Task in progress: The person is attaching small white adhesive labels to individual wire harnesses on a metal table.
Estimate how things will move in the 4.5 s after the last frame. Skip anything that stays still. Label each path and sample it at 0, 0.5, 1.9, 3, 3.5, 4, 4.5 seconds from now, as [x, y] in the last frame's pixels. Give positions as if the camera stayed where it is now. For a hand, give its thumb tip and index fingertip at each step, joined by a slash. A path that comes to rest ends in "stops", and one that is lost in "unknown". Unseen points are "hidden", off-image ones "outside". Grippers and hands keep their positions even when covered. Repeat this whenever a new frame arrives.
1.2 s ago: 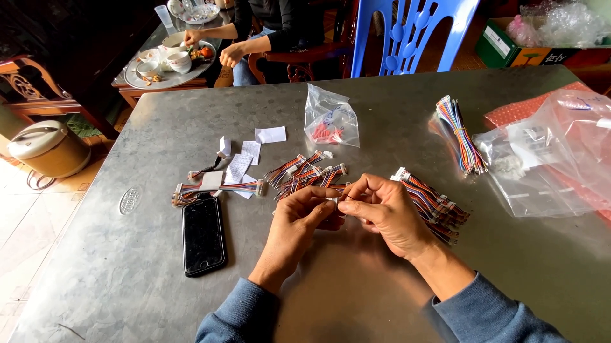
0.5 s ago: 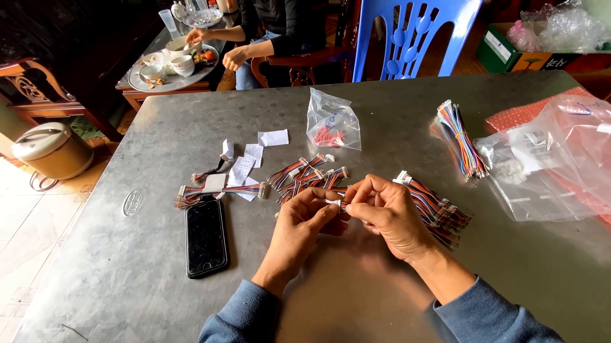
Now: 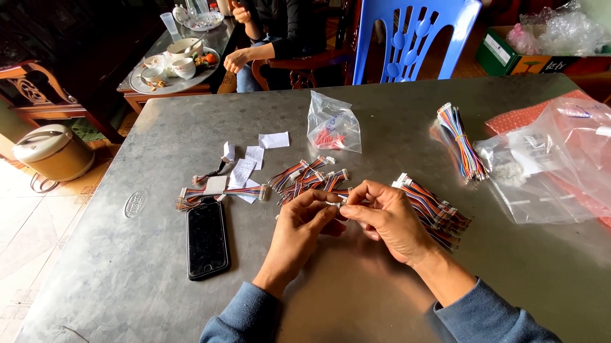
short multicolored wire harness: [343, 204] [396, 191] hidden hidden hidden hidden hidden
short multicolored wire harness: hidden [325, 188] [345, 181] [366, 192] [362, 187] [351, 195] [352, 199]
small white connector housing: hidden hidden [317, 236] [323, 232] [333, 209] [330, 205] [330, 198]
left hand: [337, 209]/[342, 199] [303, 198]/[296, 203] [305, 201]/[295, 200] [327, 236]/[321, 229] [335, 216]/[334, 206] [339, 208]/[334, 201] [327, 202]/[332, 189]
right hand: [342, 211]/[348, 210] [399, 189]/[403, 190] [357, 199]/[355, 198] [358, 193]/[359, 196] [352, 195]/[354, 195] [343, 206]/[347, 205] [339, 209]/[344, 209]

